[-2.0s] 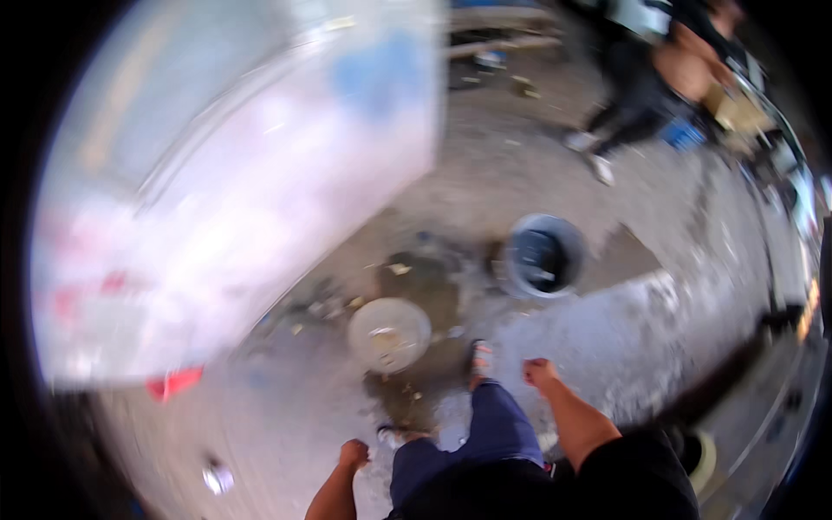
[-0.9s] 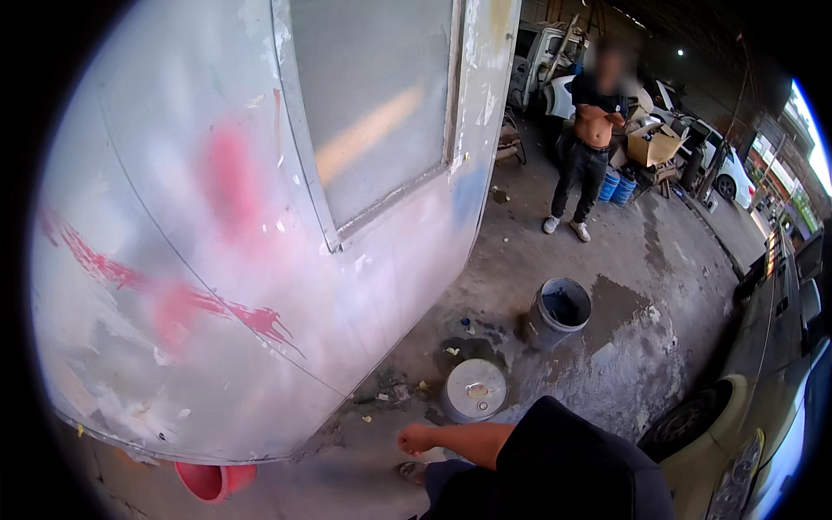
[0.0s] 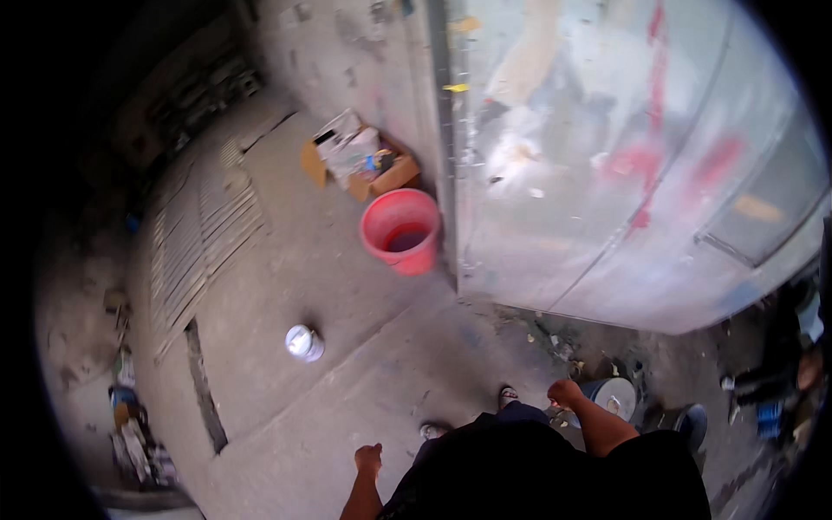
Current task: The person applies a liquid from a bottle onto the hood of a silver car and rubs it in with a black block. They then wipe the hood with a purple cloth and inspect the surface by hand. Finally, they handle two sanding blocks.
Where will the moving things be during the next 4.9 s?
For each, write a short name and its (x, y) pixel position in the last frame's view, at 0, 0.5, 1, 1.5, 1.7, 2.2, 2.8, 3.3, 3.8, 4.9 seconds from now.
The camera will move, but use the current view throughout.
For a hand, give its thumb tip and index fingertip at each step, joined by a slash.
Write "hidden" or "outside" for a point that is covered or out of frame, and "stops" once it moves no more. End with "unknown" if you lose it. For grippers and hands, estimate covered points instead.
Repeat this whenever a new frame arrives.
left hand: (381, 446)/(381, 455) (386, 516)/(388, 516) (387, 516)/outside outside (434, 518)/(431, 518) outside outside (226, 519)/outside (167, 474)/(172, 475) (139, 440)/(144, 442)
right hand: (555, 401)/(556, 399) (505, 375)/(505, 373) (431, 337)/(439, 342) (371, 331)/(377, 330) (353, 354)/(360, 354) (294, 379)/(294, 375) (240, 401)/(244, 401) (179, 401)/(183, 399) (180, 359)/(182, 359) (111, 367)/(112, 367)

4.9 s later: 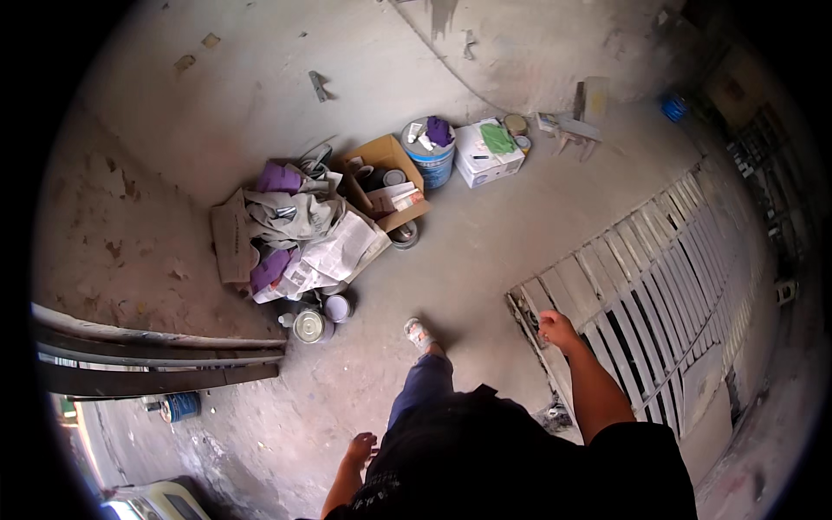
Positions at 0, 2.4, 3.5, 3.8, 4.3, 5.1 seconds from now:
purple cloth: (439, 131) (383, 232) outside outside outside outside
left hand: (376, 439)/(375, 433) (441, 330)/(414, 341) outside outside outside outside
right hand: (541, 330)/(540, 320) (366, 178)/(357, 225) (268, 519)/(285, 516) outside outside outside

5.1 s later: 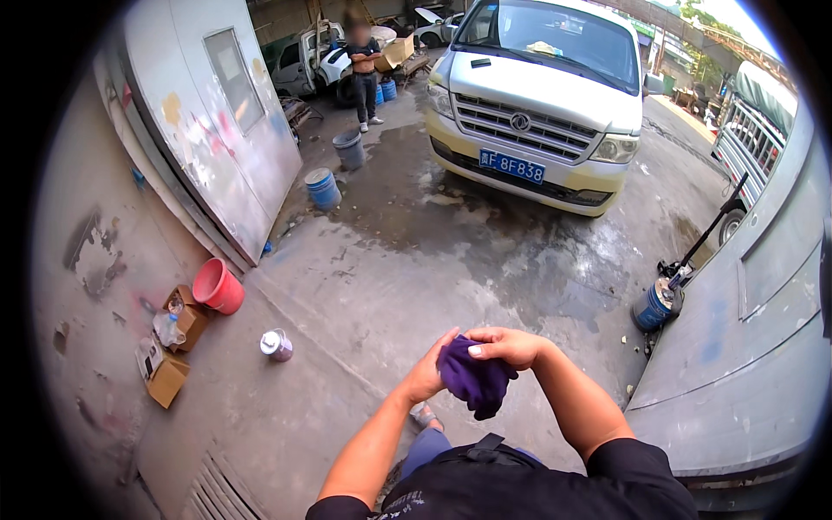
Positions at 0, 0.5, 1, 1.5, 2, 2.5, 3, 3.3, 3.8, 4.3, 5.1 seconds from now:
purple cloth: (474, 377) (379, 277) (382, 224) (326, 200) (316, 161) (331, 163) (343, 148) (341, 146) (350, 143) (383, 131) (437, 92)
left hand: (467, 365)/(465, 337) (382, 265)/(390, 265) (352, 231)/(358, 240) (314, 182)/(325, 181) (302, 157)/(313, 157) (318, 153)/(321, 152) (328, 155)/(329, 154) (333, 137)/(331, 142) (344, 133)/(354, 140) (380, 142)/(387, 145) (444, 92)/(445, 94)
right hand: (471, 348)/(453, 350) (383, 297)/(390, 277) (393, 180)/(392, 183) (339, 194)/(337, 203) (329, 150)/(330, 156) (344, 152)/(349, 152) (348, 152)/(352, 144) (352, 140)/(357, 142) (362, 137)/(363, 140) (368, 127)/(374, 131) (456, 158)/(454, 161)

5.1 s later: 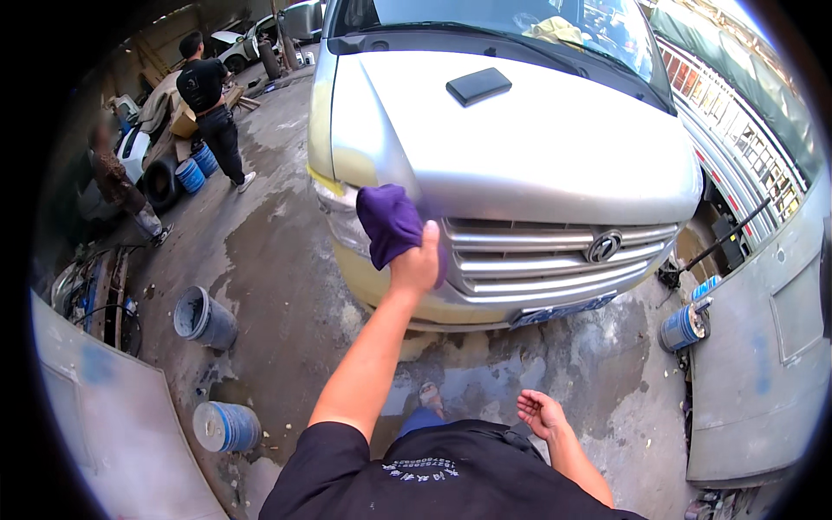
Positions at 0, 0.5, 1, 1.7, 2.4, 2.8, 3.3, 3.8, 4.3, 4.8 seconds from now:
purple cloth: (391, 224) (378, 126) (375, 134) (367, 114) (349, 107) (364, 142) (374, 81) (400, 115) (437, 168) (431, 169)
black sanding block: (478, 87) (478, 87) (478, 87) (478, 87) (478, 87) (478, 87) (478, 87) (478, 87) (468, 83) (545, 98)
left hand: (430, 228)/(414, 218) (407, 96)/(376, 98) (415, 126)/(388, 110) (397, 93)/(366, 90) (363, 73)/(338, 94) (397, 123)/(365, 117) (402, 56)/(377, 62) (436, 106)/(419, 96) (475, 172)/(466, 146) (463, 171)/(442, 144)
right hand: (532, 393)/(523, 393) (536, 357)/(528, 359) (551, 347)/(543, 348) (557, 328)/(550, 330) (562, 355)/(555, 354) (570, 353)/(563, 353) (568, 370)/(562, 370) (572, 225)/(568, 218) (468, 102)/(479, 84) (550, 115)/(556, 104)

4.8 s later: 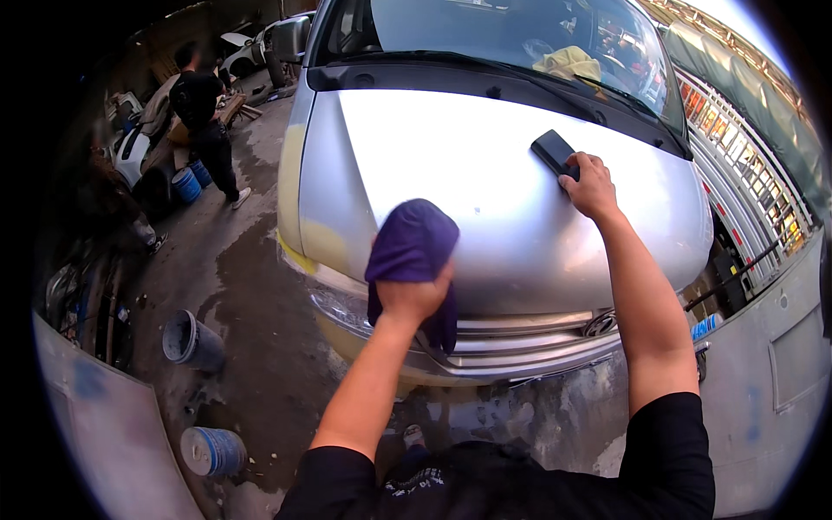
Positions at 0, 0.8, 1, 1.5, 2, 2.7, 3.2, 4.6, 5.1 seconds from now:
purple cloth: (413, 253) (480, 295) (383, 273) (482, 287) (296, 227) (301, 204) (302, 245) (354, 221) (461, 361)
left hand: (451, 257)/(428, 221) (488, 307)/(475, 271) (416, 280)/(396, 252) (503, 302)/(484, 265) (313, 205)/(304, 191) (307, 165)/(284, 172) (284, 205)/(277, 203) (403, 212)/(383, 187) (484, 345)/(485, 315)
right hand: (562, 178)/(570, 162) (580, 213)/(584, 200) (577, 211)/(581, 198) (579, 213)/(581, 201) (576, 213)/(579, 201) (578, 214)/(580, 202) (579, 215)/(581, 204) (580, 217)/(581, 207) (574, 229)/(575, 210)

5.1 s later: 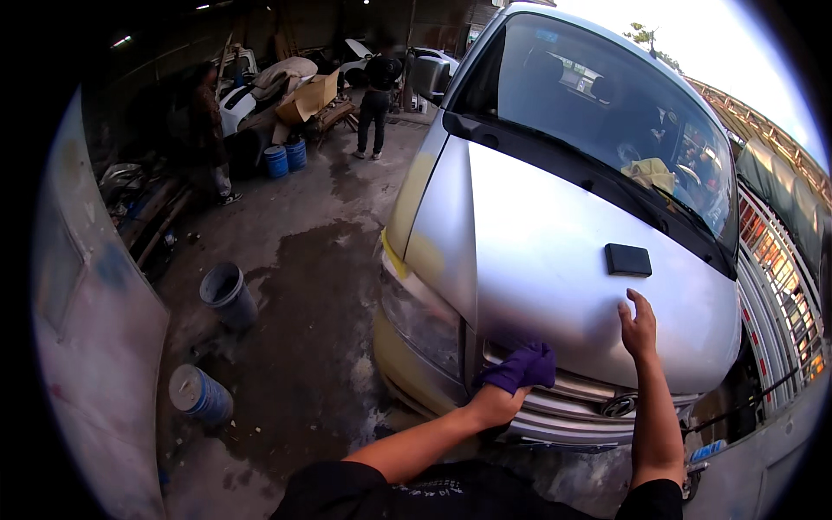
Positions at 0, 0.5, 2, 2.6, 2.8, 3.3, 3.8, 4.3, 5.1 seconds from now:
purple cloth: (520, 369) (538, 393) (530, 145) stops
left hand: (528, 378)/(537, 353) (540, 391)/(549, 386) (419, 300)/(415, 285) (428, 285)/(426, 261) (422, 303)/(418, 291) (457, 371)/(469, 353) (417, 298)/(417, 303) (416, 285)/(413, 272) (398, 273)/(405, 265)
right hand: (620, 309)/(624, 295) (562, 400)/(564, 374) outside outside outside outside outside stops

